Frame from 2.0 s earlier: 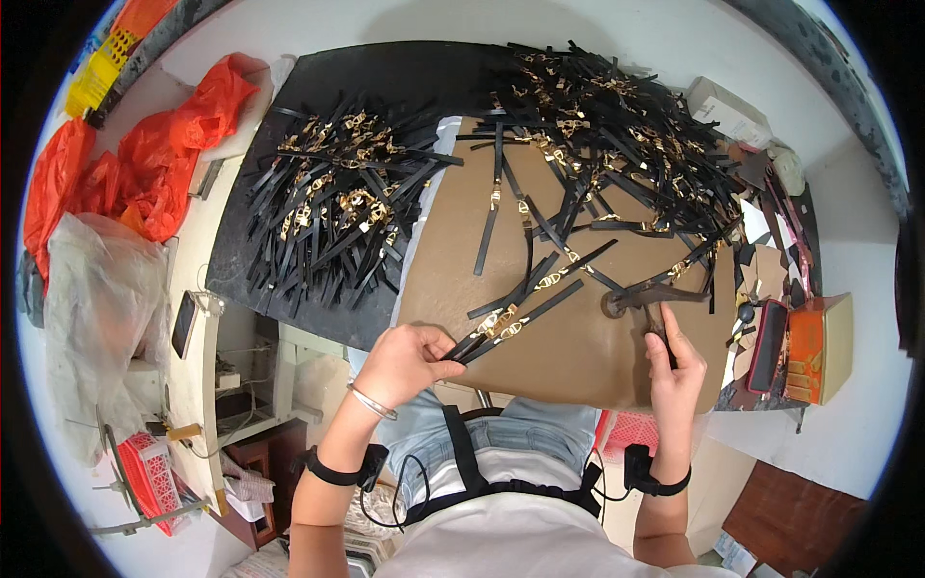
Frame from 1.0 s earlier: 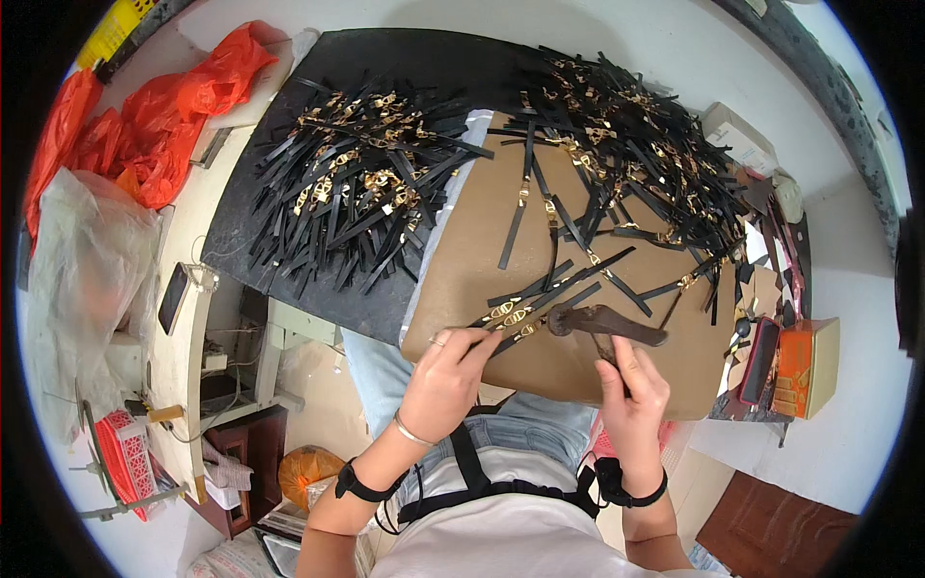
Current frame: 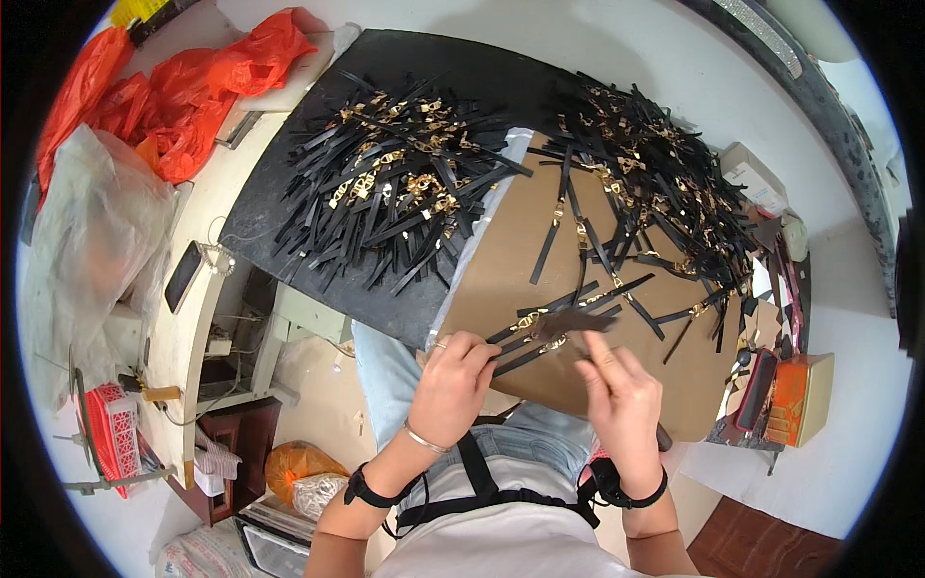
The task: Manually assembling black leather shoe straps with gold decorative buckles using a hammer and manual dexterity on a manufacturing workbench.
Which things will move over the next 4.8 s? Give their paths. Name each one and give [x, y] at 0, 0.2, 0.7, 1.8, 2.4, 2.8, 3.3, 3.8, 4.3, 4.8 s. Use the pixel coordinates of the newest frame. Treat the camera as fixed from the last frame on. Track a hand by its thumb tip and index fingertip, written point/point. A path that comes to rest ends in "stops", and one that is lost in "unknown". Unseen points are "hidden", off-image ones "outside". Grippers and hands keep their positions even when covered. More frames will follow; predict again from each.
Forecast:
metal hammer with dark handle: [587, 344] [578, 330] [666, 355] [680, 372] [688, 369] [690, 371] [622, 346] [593, 328] [574, 303] [644, 335]
black strap with gold buckle: [558, 212] [558, 212] [558, 212] [544, 220] [542, 293] [531, 292] [525, 312] [521, 300] stops
black strap with gold buckle: [581, 231] [581, 231] [581, 231] [564, 228] [543, 310] [531, 321] stops
left hand: [492, 364]/[494, 351] [493, 364]/[495, 352] [499, 380]/[491, 355] [536, 211]/[543, 196] [524, 313]/[501, 305] [506, 306]/[507, 298] [492, 327]/[485, 324] [491, 323]/[480, 327] [484, 329]/[480, 326] [490, 351]/[479, 344]
right hand: [579, 367]/[585, 331] [579, 351]/[584, 314] [651, 371]/[669, 342] [676, 385]/[690, 364] [682, 383]/[697, 363] [682, 386]/[699, 365] [615, 367]/[626, 332] [595, 349]/[601, 320] [577, 321]/[582, 286] [636, 355]/[650, 326]

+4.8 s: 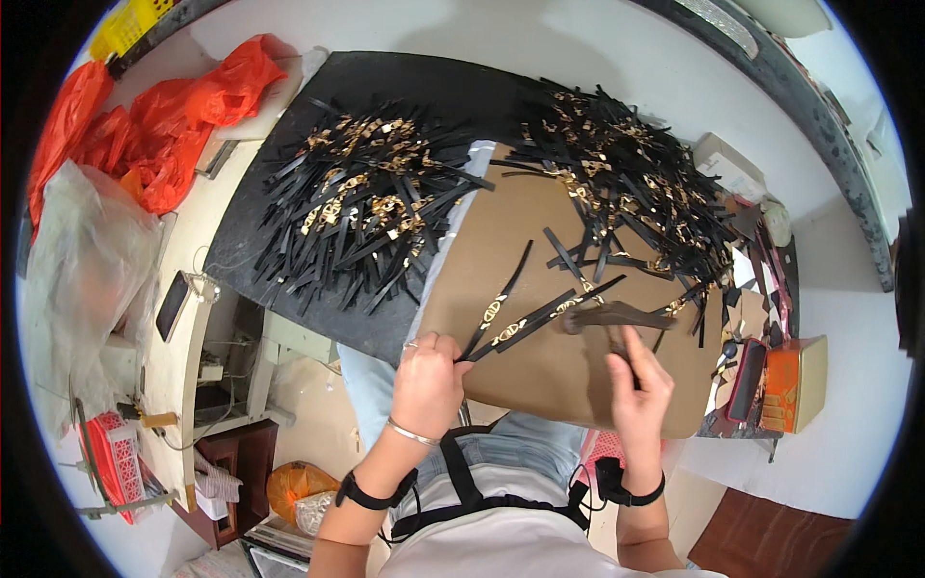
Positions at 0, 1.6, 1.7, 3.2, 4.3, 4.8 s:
metal hammer with dark handle: [617, 338] [607, 323] [604, 321] [664, 378] [664, 372] [669, 370]
black strap with gold buckle: [567, 305] [550, 320] [549, 321] hidden hidden hidden
black strap with gold buckle: [587, 286] [532, 310] [533, 311] hidden hidden hidden
black strap with gold buckle: hidden hidden hidden hidden [574, 322] [541, 349]
left hand: [465, 363]/[453, 358] [496, 337]/[490, 333] [497, 337]/[491, 332] [314, 205]/[299, 167] [543, 300]/[544, 271] [514, 365]/[498, 364]
right hand: [611, 359]/[623, 329] [611, 348]/[620, 317] [608, 341]/[616, 310] [658, 392]/[669, 369] [659, 389]/[670, 365] [664, 385]/[674, 362]

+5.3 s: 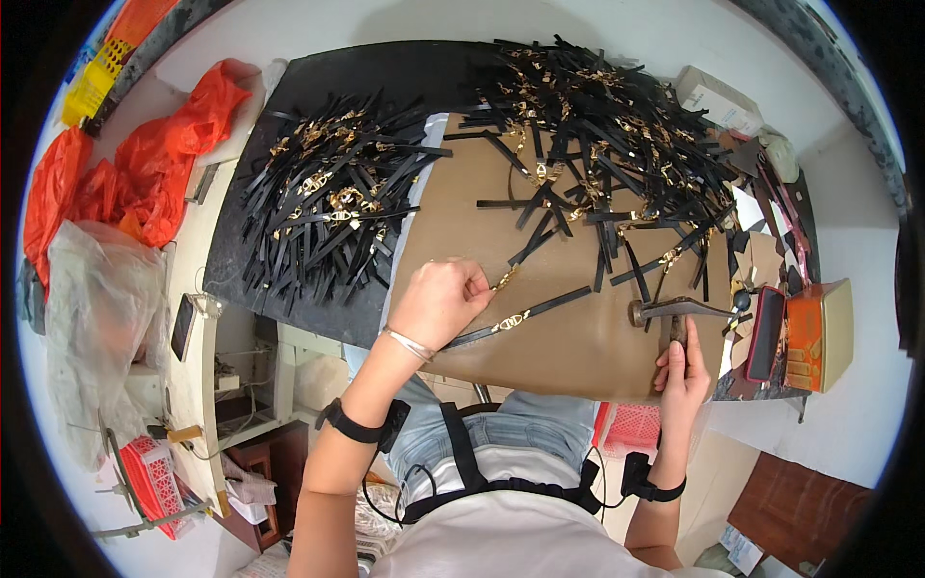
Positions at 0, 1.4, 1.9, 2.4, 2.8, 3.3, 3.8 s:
metal hammer with dark handle: [678, 328] [539, 327] [678, 328] stops
black strap with gold buckle: [509, 322] [512, 326] [364, 168] hidden hidden hidden hidden
black strap with gold buckle: [504, 280] [494, 305] [361, 161] hidden hidden hidden hidden
black strap with gold buckle: hidden hidden hidden hidden [455, 299] [470, 308] [471, 313]
left hand: [494, 291]/[478, 292] [469, 344]/[462, 325] [316, 196]/[305, 179] [526, 184]/[533, 180] [494, 341]/[495, 316] [487, 269]/[480, 264] [457, 320]/[455, 308]
right hand: [674, 345]/[687, 316] [539, 340]/[533, 310] [671, 345]/[684, 319] [663, 347]/[679, 321] [664, 349]/[680, 321] [667, 347]/[682, 322] [673, 346]/[689, 320]

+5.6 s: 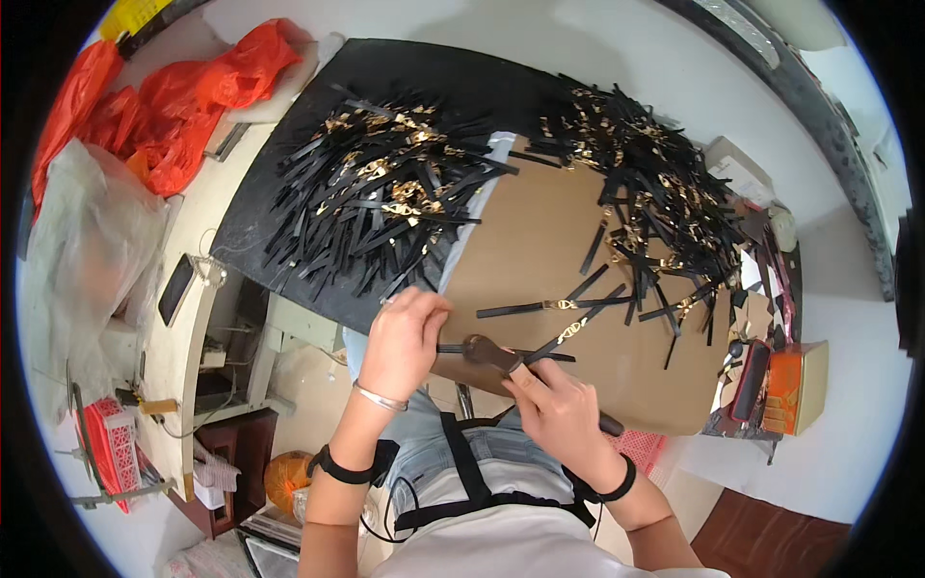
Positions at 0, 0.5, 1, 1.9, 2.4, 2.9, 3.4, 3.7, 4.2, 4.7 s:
metal hammer with dark handle: [520, 373] [653, 362] [568, 324] [666, 347] [656, 355] [652, 358] [659, 352] [656, 352] [662, 351] [604, 365]
black strap with gold buckle: [506, 353] [489, 346] [489, 346] [507, 318] hidden hidden hidden hidden hidden hidden
black strap with gold buckle: [559, 305] [532, 307] [521, 310] [529, 311] hidden hidden hidden hidden hidden hidden
black strap with gold buckle: [572, 329] [572, 329] [572, 329] [562, 311] hidden hidden hidden hidden hidden hidden
black strap with gold buckle: hidden hidden hidden [600, 215] [600, 215] [601, 215] [526, 288] [541, 295] [543, 342] [543, 342]
black strap with gold buckle: hidden hidden hidden hidden hidden hidden [576, 279] [578, 279] [529, 326] [522, 303]
left hand: [441, 314]/[445, 307] [508, 310]/[503, 304] [473, 301]/[469, 298] [502, 331]/[491, 318] [377, 119]/[363, 101] [631, 239]/[608, 229] [519, 319]/[512, 314] [573, 279]/[563, 263] [519, 347]/[516, 336] [482, 344]/[493, 319]
right hand: [520, 388]/[512, 352] [643, 382]/[662, 353] [558, 344]/[564, 313] [656, 365]/[670, 342] [649, 366]/[664, 348] [640, 369]/[654, 354] [650, 366]/[664, 346] [649, 367]/[663, 347] [654, 367]/[671, 342] [601, 381]/[610, 361]

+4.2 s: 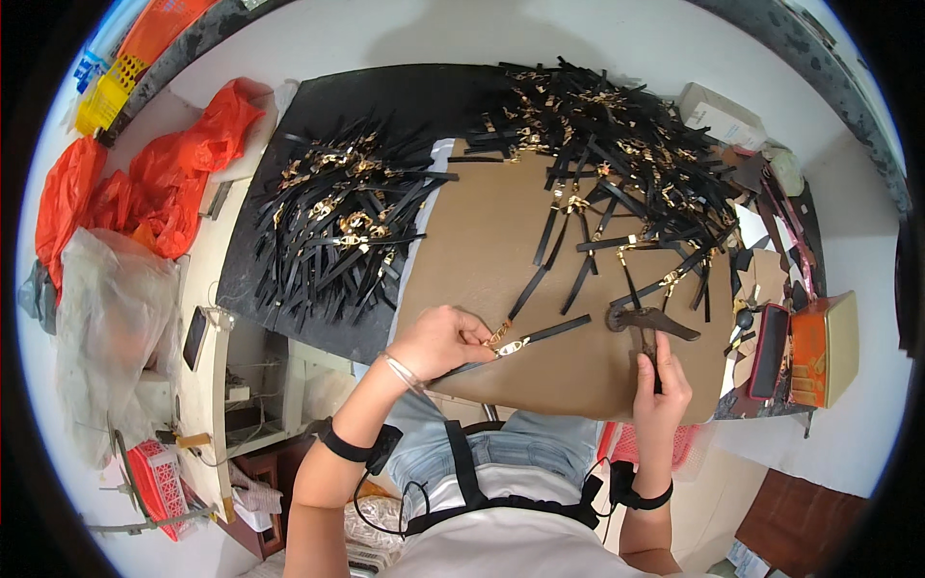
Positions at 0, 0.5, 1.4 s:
metal hammer with dark handle: [649, 341] [574, 367] [510, 350]
black strap with gold buckle: [497, 334] [480, 313] [490, 307]
left hand: [489, 356]/[487, 344] [449, 357]/[454, 332] [466, 369]/[452, 349]
right hand: [642, 359]/[657, 330] [574, 384]/[577, 362] [508, 366]/[498, 336]

